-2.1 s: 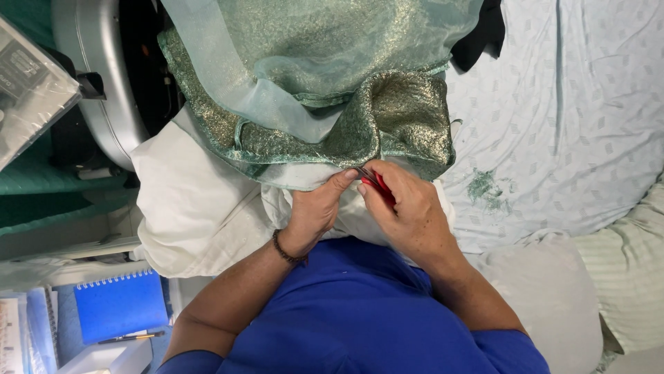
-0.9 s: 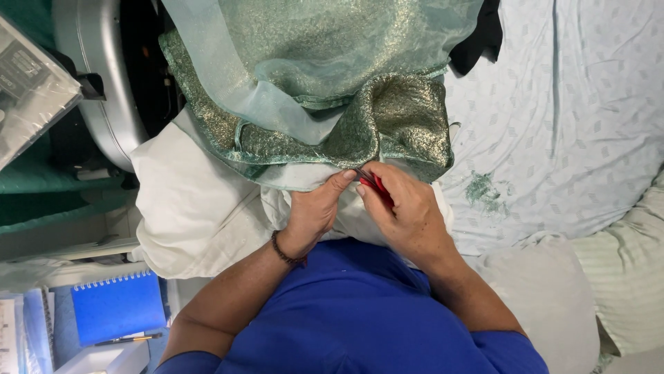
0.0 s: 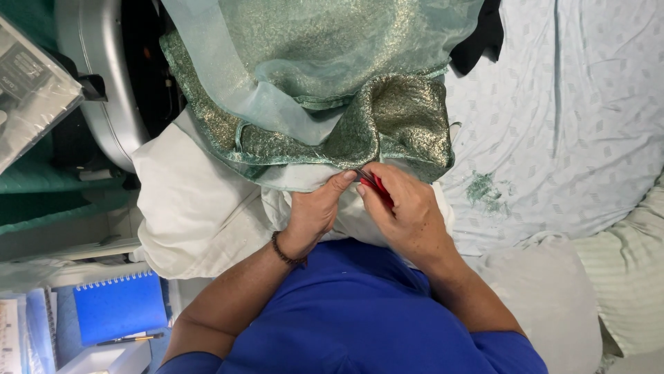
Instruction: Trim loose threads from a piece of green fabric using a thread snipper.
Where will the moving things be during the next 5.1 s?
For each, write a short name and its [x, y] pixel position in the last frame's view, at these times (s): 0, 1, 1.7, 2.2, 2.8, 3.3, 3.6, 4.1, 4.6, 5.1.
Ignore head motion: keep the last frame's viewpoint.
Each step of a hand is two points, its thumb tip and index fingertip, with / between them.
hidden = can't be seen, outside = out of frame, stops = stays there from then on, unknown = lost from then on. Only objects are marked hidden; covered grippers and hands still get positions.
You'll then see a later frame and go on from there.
red thread snipper: [377, 185] [376, 185] [376, 187] [386, 185] [384, 187] [391, 178] [392, 177] [392, 179] stops
left hand: [354, 172]/[338, 141] [352, 172]/[338, 144] [352, 175]/[338, 149] [353, 173]/[340, 146] [359, 180]/[355, 161] [353, 175]/[354, 158] [355, 170]/[349, 147] [355, 165]/[346, 140] [352, 167]/[342, 140] [349, 175]/[344, 155]
right hand: [360, 184]/[362, 168] [360, 185]/[363, 170] [359, 186]/[361, 174] [368, 182]/[370, 166] [367, 173]/[363, 171] [366, 177]/[367, 184] [368, 171]/[366, 144] [373, 164]/[368, 157] [378, 170]/[382, 155] [373, 170]/[368, 151]

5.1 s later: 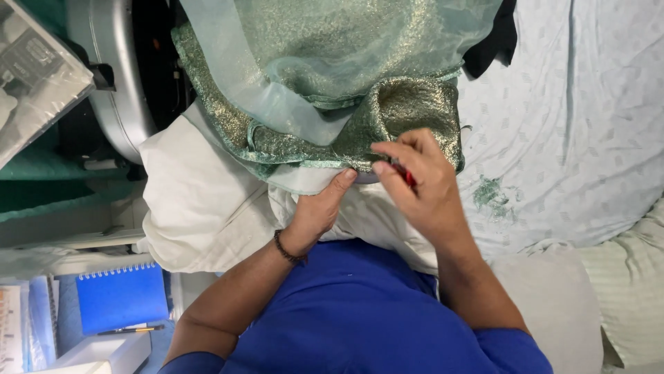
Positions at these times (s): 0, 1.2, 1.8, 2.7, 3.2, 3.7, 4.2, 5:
red thread snipper: [404, 172] [382, 143] [386, 130] [380, 151] [385, 136] [383, 150] [389, 144] [390, 144]
left hand: [355, 169]/[350, 150] [338, 160]/[332, 144] [339, 166]/[333, 134] [336, 170]/[325, 128] [338, 174]/[339, 139] [341, 174]/[337, 134] [338, 172]/[338, 139] [339, 178]/[331, 136]
right hand: [379, 163]/[375, 145] [354, 148]/[353, 139] [360, 138]/[357, 123] [360, 148]/[353, 135] [358, 141]/[357, 136] [361, 148]/[357, 146] [362, 148]/[361, 149] [370, 145]/[372, 129]

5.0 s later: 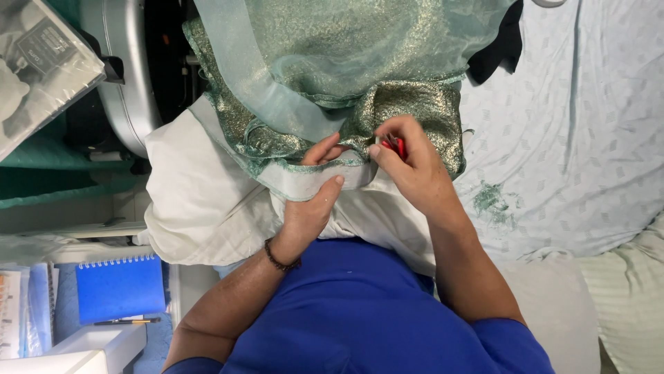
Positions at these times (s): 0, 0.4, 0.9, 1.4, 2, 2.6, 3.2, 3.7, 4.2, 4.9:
red thread snipper: [394, 146] [387, 171] [381, 168] [384, 168] [384, 155] [382, 144] [379, 145] [379, 148] [385, 163] [364, 155]
left hand: [343, 179]/[337, 137] [343, 178]/[335, 135] [345, 182]/[342, 140] [345, 182]/[343, 141] [335, 182]/[329, 139] [316, 177]/[301, 140] [316, 170]/[319, 157] [316, 177]/[314, 168] [317, 174]/[307, 166] [307, 161]/[304, 143]
right hand: [375, 147]/[377, 131] [376, 177]/[378, 154] [369, 173]/[371, 155] [375, 168]/[370, 152] [366, 160]/[357, 131] [362, 148]/[362, 143] [359, 147]/[358, 144] [358, 148]/[356, 131] [365, 166]/[362, 151] [346, 147]/[350, 145]

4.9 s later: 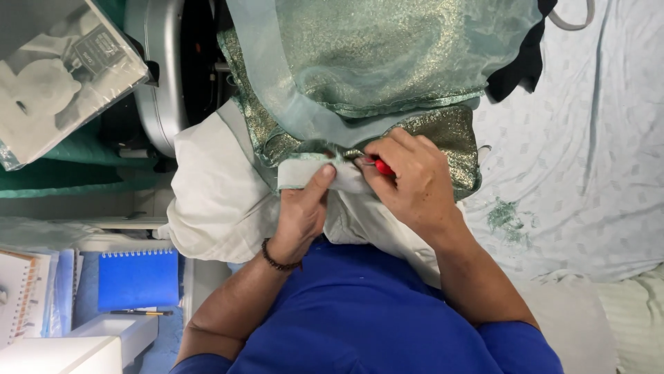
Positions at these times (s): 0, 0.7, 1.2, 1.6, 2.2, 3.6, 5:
red thread snipper: [381, 166] [407, 160] [396, 168] [386, 186] [390, 180] [395, 184] [409, 176]
left hand: [325, 170]/[323, 153] [349, 169]/[346, 156] [356, 170]/[357, 157] [357, 170]/[353, 158] [357, 176]/[357, 171] [370, 189]/[370, 160] [371, 195]/[368, 159]
right hand: [363, 158]/[367, 156] [388, 158]/[394, 140] [375, 160]/[378, 157] [376, 188]/[374, 177] [373, 177]/[373, 166] [391, 190]/[392, 177] [388, 182]/[394, 158]

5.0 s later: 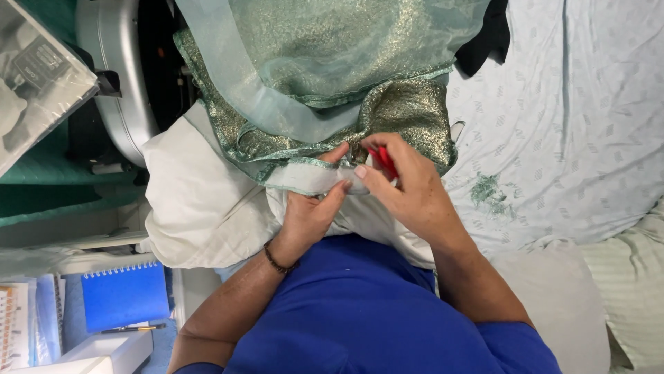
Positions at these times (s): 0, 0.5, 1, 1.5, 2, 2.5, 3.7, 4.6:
green and gold shimmery fabric garment: [326, 85] [322, 86] [321, 88] [317, 86] [321, 85] [320, 83] [312, 83] [319, 84]
red thread snipper: [382, 159] [369, 151] [373, 149] [374, 167] [371, 152] [372, 180] [379, 156] [378, 143]
left hand: [347, 182]/[339, 145] [340, 185]/[327, 149] [336, 174]/[333, 156] [338, 175]/[335, 145] [346, 176]/[345, 148] [345, 174]/[348, 147] [345, 176]/[346, 146] [340, 178]/[315, 158]
right hand: [361, 167]/[365, 142] [349, 154]/[347, 144] [350, 152]/[352, 149] [358, 169]/[354, 151] [355, 158]/[360, 141] [365, 187]/[362, 173] [364, 157]/[363, 140] [360, 147]/[360, 143]

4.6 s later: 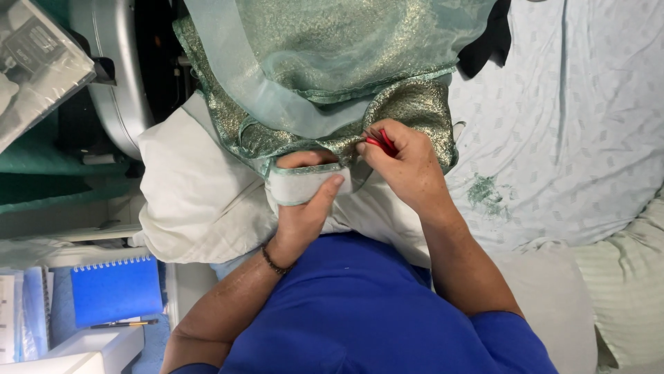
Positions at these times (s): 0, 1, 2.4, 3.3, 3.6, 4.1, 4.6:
green and gold shimmery fabric garment: [325, 82] [348, 79] [346, 78] [344, 79] [337, 78] [338, 83] [329, 90]
red thread snipper: [382, 143] [388, 148] [378, 153] [378, 162] [383, 169] [372, 182] [476, 178]
left hand: [343, 177]/[319, 157] [295, 151]/[303, 148] [296, 143]/[303, 145] [295, 143]/[302, 145] [298, 148]/[304, 152] [309, 151]/[316, 156] [294, 151]/[304, 148]
right hand: [364, 147]/[364, 143] [372, 155]/[371, 131] [366, 158]/[363, 133] [364, 171]/[367, 136] [352, 160]/[350, 145] [347, 160]/[343, 152] [455, 156]/[457, 155]

